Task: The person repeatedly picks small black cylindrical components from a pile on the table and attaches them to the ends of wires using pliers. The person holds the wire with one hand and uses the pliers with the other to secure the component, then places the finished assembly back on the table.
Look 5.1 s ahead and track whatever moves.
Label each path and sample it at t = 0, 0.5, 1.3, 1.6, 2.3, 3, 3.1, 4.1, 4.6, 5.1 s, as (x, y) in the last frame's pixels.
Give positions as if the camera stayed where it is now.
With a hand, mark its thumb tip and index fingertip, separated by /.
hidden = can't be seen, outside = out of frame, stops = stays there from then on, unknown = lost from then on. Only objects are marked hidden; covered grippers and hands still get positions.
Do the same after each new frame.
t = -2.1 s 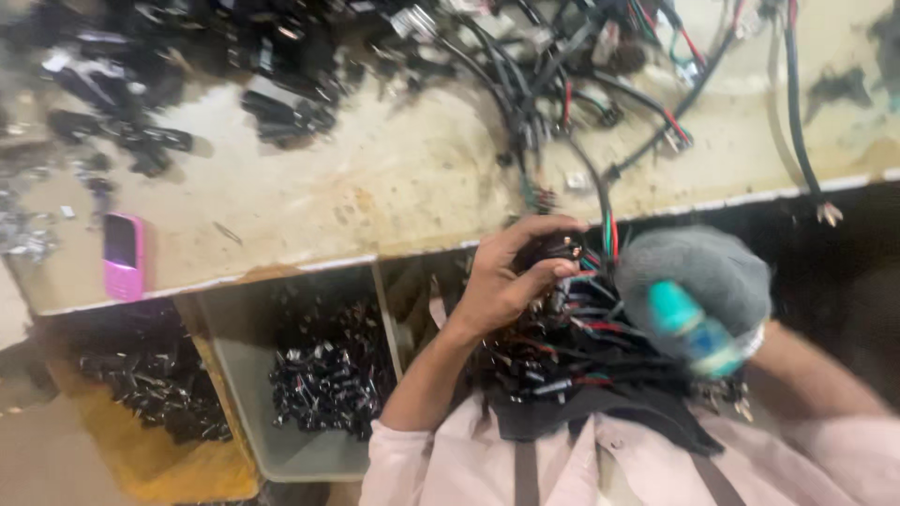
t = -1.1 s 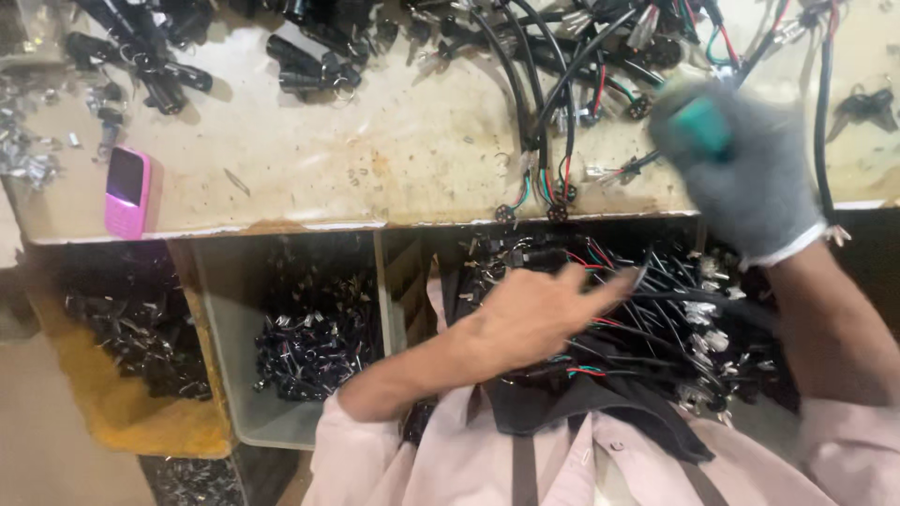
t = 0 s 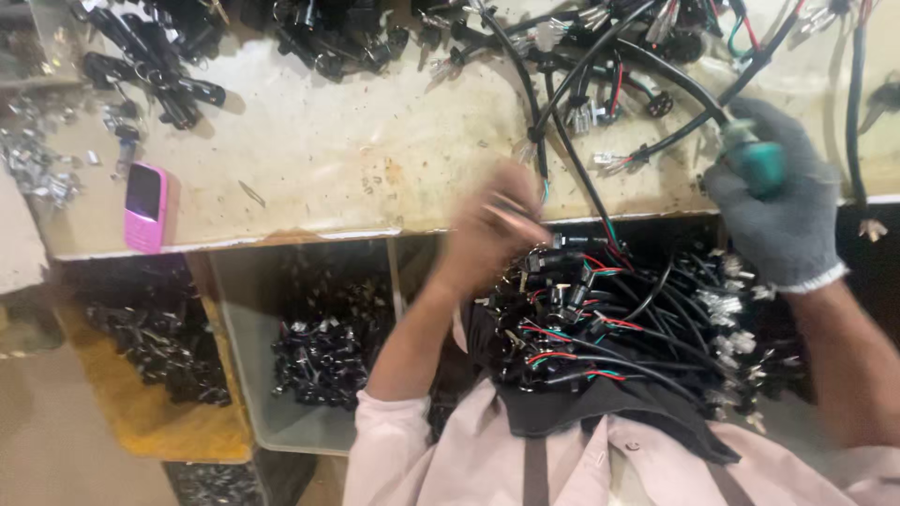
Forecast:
teal-handled pliers: (750, 155) (679, 242) (726, 150) (624, 187) (675, 192) (671, 188) (769, 156) (748, 103) (518, 231) (647, 207)
black lock cylinder: (515, 216) (581, 268) (584, 319) (586, 338) (569, 335) stops
black cable with colored wire ends: (675, 77) (641, 150) (670, 316) (653, 294) (665, 284) (665, 284) (665, 284) hidden hidden hidden
black lock cylinder: hidden hidden hidden hidden hidden (443, 176) (553, 240) (629, 337) (576, 359) hidden
black cable with colored wire ends: hidden hidden hidden hidden (582, 118) (595, 123) (617, 123) (588, 203) (692, 409) hidden
left hand: (549, 218)/(525, 199) (600, 280)/(605, 230) (597, 327)/(668, 292) (572, 395)/(568, 384) (428, 134)/(430, 123) (478, 193)/(450, 156) (576, 260)/(554, 214) (655, 356)/(664, 244) (573, 384)/(562, 375) (362, 129)/(361, 94)
right hand: (716, 167)/(741, 110) (618, 272)/(619, 231) (670, 159)/(671, 141) (624, 211)/(629, 170) (675, 198)/(681, 183) (686, 191)/(697, 160) (697, 184)/(709, 173) (663, 130)/(674, 122) (534, 238)/(536, 213) (663, 215)/(668, 195)

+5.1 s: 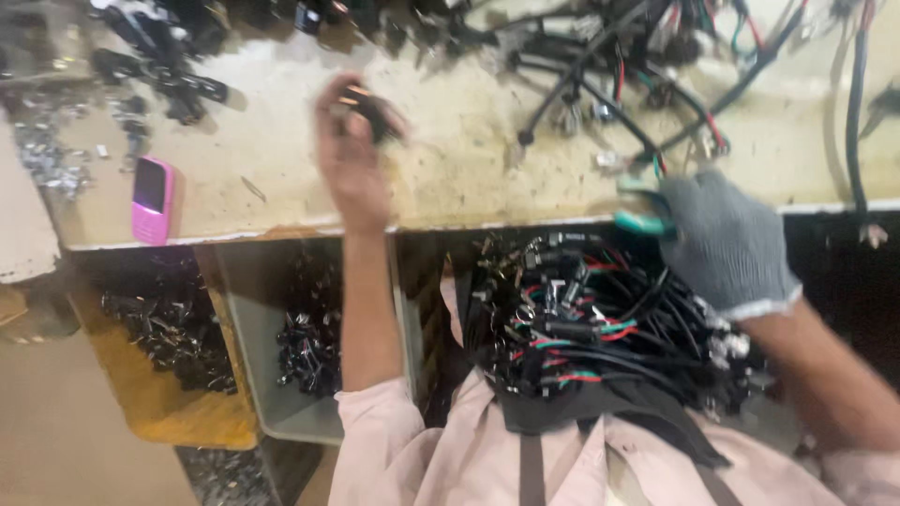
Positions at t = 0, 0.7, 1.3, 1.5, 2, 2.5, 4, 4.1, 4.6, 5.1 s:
teal-handled pliers: (645, 208) (709, 273) (670, 84) (695, 50) (614, 236) (643, 183) (666, 261) (768, 257) (695, 109) (668, 186)
black lock cylinder: (366, 110) (572, 264) (620, 352) (578, 300) hidden hidden hidden hidden hidden hidden
black cable with colored wire ends: (612, 110) (580, 151) (636, 214) (689, 298) hidden hidden hidden hidden hidden hidden
black lock cylinder: hidden hidden hidden hidden hidden hidden (588, 268) (576, 261) (624, 321) hidden
black cable with colored wire ends: hidden hidden hidden hidden (613, 82) (629, 72) (613, 136) (604, 134) (635, 180) (678, 374)
left hand: (358, 127)/(359, 92) (589, 274)/(595, 247) (654, 395)/(682, 352) (586, 334)/(606, 303) (444, 54)/(455, 23) (475, 5)/outside (596, 259)/(604, 240) (592, 263)/(605, 249) (622, 305)/(661, 244) (506, 268)/(536, 245)
right hand: (661, 217)/(667, 196) (625, 274)/(623, 242) (629, 106)/(628, 103) (673, 64)/(685, 46) (642, 230)/(649, 218) (634, 195)/(645, 152) (632, 246)/(638, 244) (652, 244)/(659, 245) (661, 126)/(664, 130) unknown

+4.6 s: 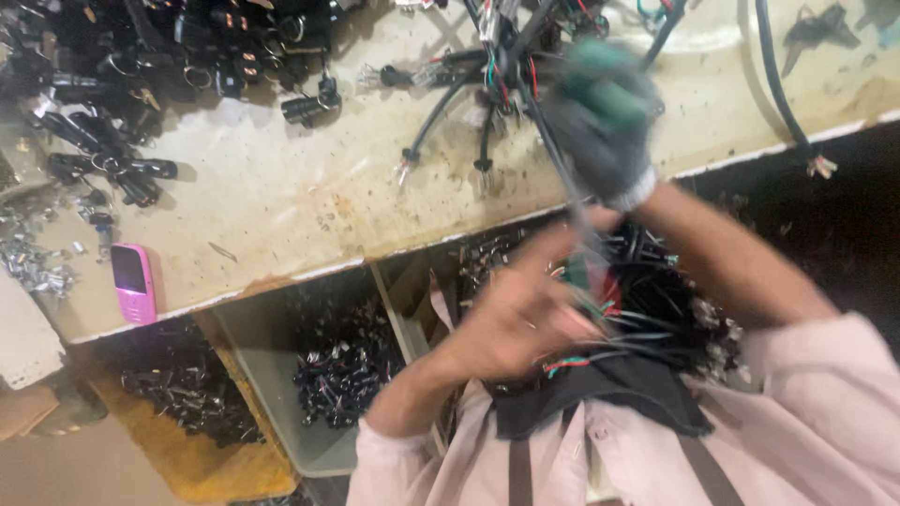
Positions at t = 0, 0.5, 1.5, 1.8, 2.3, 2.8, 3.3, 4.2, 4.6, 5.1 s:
teal-handled pliers: (607, 84) (602, 152) (588, 304) (712, 213) (726, 78) (603, 140) (731, 138) (603, 246) (577, 277) (706, 158)
black cable with colored wire ends: (558, 169) (648, 345) hidden hidden hidden hidden hidden hidden hidden hidden
black lock cylinder: (304, 107) (304, 107) (538, 254) (543, 251) hidden hidden hidden hidden hidden hidden
black cable with colored wire ends: hidden hidden (507, 150) (500, 134) (652, 300) hidden hidden hidden hidden hidden
black lock cylinder: hidden hidden hidden hidden hidden hidden (486, 202) (540, 253) (527, 264) (525, 262)
left hand: (572, 292)/(601, 224) (467, 276)/(489, 248) (569, 261)/(571, 218) (568, 263)/(566, 224) (530, 300)/(579, 227) (301, 53)/(311, 12) (490, 220)/(482, 172) (558, 258)/(549, 220) (552, 262)/(553, 237) (544, 269)/(540, 236)

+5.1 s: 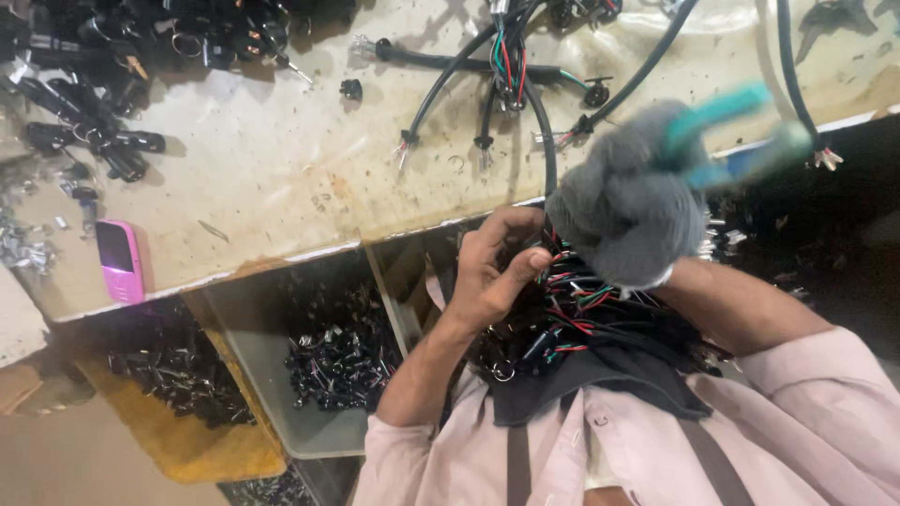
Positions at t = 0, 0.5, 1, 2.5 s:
teal-handled pliers: (717, 145) hidden hidden outside
black lock cylinder: (526, 247) (540, 296) hidden hidden
black cable with colored wire ends: (547, 148) (690, 335) hidden hidden
bundle of wired lock assemblies: (598, 312) (598, 312) (626, 305) (655, 269)
left hand: (546, 256)/(541, 222) (555, 343)/(557, 297) (598, 359)/(627, 271) (615, 257)/(664, 180)

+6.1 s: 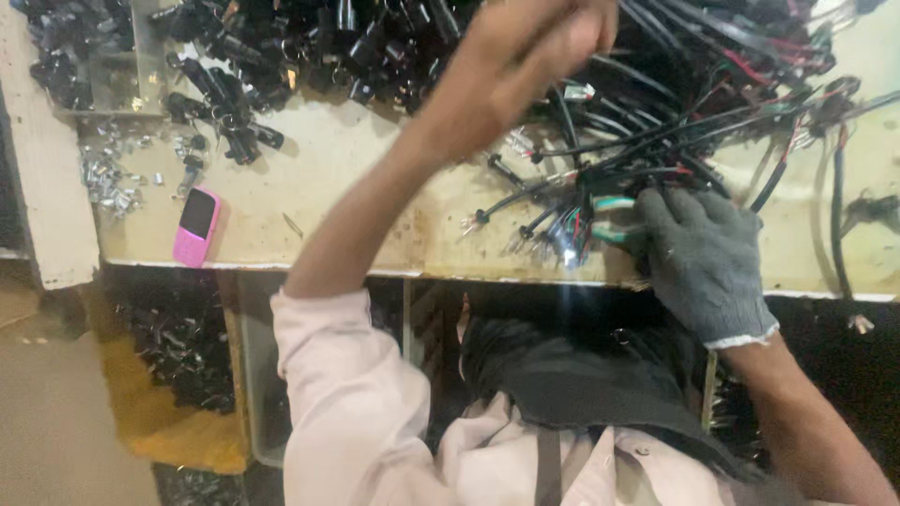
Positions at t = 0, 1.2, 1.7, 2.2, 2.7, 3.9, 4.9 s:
teal-handled pliers: (619, 219) (619, 219) (619, 219) (619, 219) (619, 219) (749, 275) (688, 291)
black lock cylinder: hidden outside outside (703, 331) (623, 337) (609, 314) (521, 294)
black cable with colored wire ends: (780, 162) (780, 162) (780, 162) (780, 162) (780, 162) hidden (652, 237)
left hand: (587, 113)/(574, 109) (599, 192)/(586, 153) outside (679, 346)/(704, 304) (625, 348)/(632, 301) (630, 319)/(626, 284) (525, 287)/(511, 263)
right hand: (648, 242)/(646, 209) (763, 319)/(781, 288) (848, 365)/(859, 347) (700, 354)/(726, 337) (629, 339)/(634, 320) (752, 262)/(786, 271) (673, 279)/(717, 258)

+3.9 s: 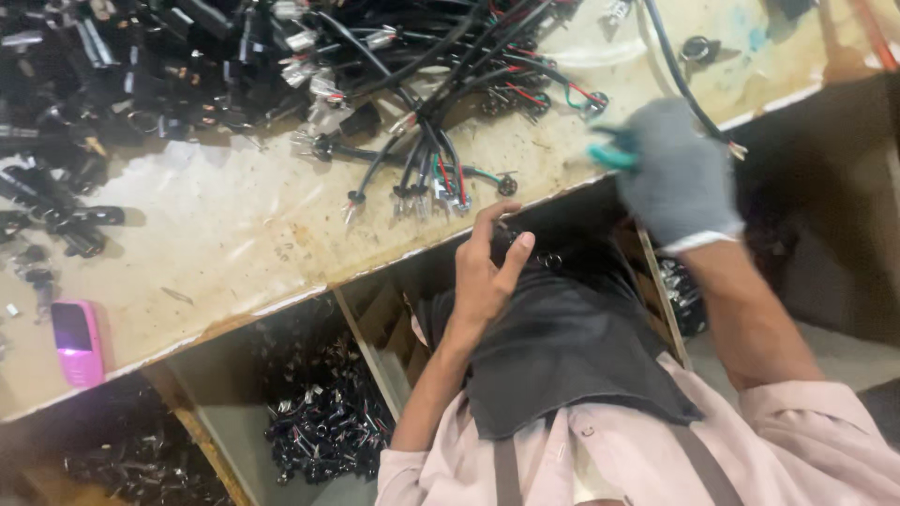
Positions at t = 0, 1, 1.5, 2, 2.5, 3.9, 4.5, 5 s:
teal-handled pliers: (616, 149) (563, 187) (528, 176) (554, 144) (556, 238) (589, 97) (553, 241) (601, 99)
black lock cylinder: (503, 242) (400, 259) (475, 255) (501, 257) (507, 263) hidden hidden hidden
black cable with colored wire ends: hidden (506, 150) (444, 177) (469, 146) (445, 182) hidden hidden hidden
black lock cylinder: hidden hidden hidden hidden hidden (333, 155) (499, 260) (519, 301)
black cable with colored wire ends: hidden hidden hidden hidden hidden (484, 84) (499, 147) (500, 169)
left hand: (534, 239)/(519, 207) (418, 252)/(396, 234) (477, 266)/(458, 233) (502, 266)/(508, 248) (517, 266)/(514, 249) (346, 159)/(342, 131) (518, 261)/(510, 232) (549, 307)/(546, 237)
right hand: (613, 135)/(643, 130) (545, 182)/(570, 143) (551, 159)/(535, 139) (525, 187)/(522, 174) (531, 268)/(525, 251) (578, 113)/(576, 73) (535, 245)/(533, 230) (536, 110)/(536, 111)

